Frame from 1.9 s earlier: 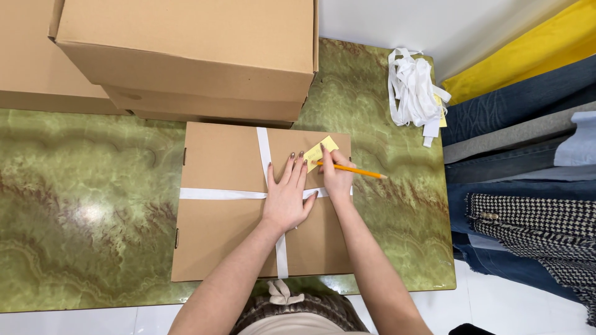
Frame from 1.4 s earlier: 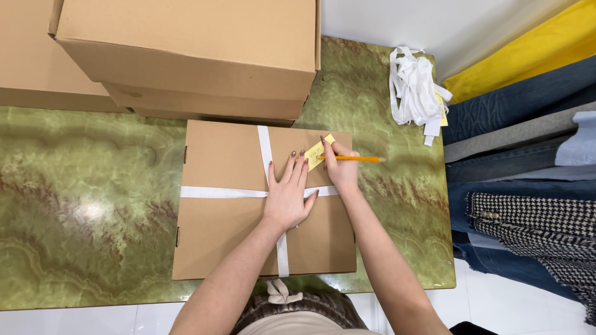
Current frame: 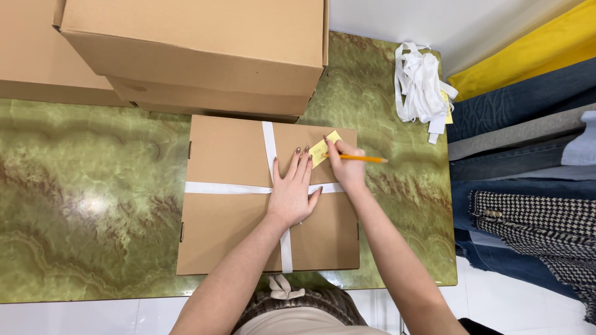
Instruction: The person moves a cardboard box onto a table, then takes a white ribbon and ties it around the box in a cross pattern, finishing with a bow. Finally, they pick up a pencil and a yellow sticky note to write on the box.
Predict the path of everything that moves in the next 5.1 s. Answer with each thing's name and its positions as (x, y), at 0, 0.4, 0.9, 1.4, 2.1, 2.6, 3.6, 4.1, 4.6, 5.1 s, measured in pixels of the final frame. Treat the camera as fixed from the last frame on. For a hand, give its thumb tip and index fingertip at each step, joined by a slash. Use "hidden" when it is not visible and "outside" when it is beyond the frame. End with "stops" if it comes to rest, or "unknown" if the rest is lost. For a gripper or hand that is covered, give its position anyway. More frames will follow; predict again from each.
orange pencil: (357, 158) (354, 158) (353, 156) (343, 167) (360, 162) (351, 167) (358, 160) (349, 163) (361, 156) (361, 160)
right hand: (329, 143)/(333, 160) (328, 144)/(334, 160) (328, 141)/(333, 157) (317, 151)/(323, 167) (332, 146)/(335, 163) (324, 152)/(327, 167) (330, 144)/(333, 160) (322, 149)/(326, 163) (333, 141)/(336, 156) (333, 145)/(335, 160)

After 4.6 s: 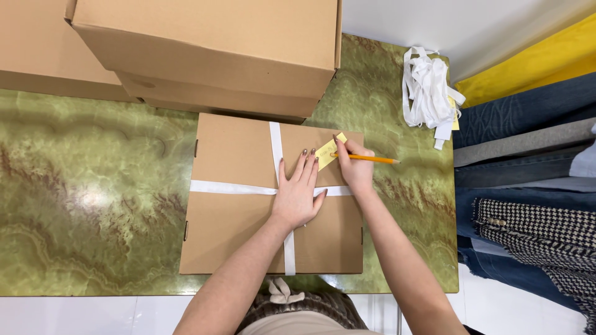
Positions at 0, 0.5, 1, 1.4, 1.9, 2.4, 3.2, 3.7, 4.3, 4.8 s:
orange pencil: (366, 158) (366, 163) (357, 169) (358, 166) (372, 155) (372, 158) (395, 154) (389, 155) (376, 151) (396, 148)
right hand: (338, 143)/(341, 158) (338, 146)/(339, 162) (330, 153)/(333, 169) (331, 151)/(334, 166) (348, 141)/(352, 156) (346, 142)/(348, 158) (379, 132)/(355, 138) (375, 131)/(351, 128) (356, 135)/(339, 131) (384, 129)/(371, 126)

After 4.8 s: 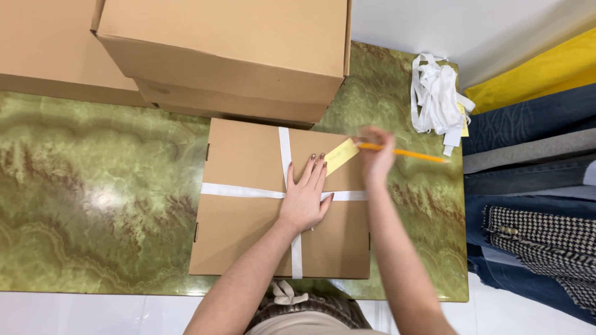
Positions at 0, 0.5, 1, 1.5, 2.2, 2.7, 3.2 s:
orange pencil: (400, 152) (411, 145) (432, 139) (425, 137) (414, 149) (438, 147) (404, 136)
right hand: (388, 133)/(375, 130) (400, 127)/(384, 121) (426, 122)/(405, 115) (421, 118)/(394, 110) (415, 131)/(387, 125) (425, 131)/(408, 124) (389, 141)/(397, 131)

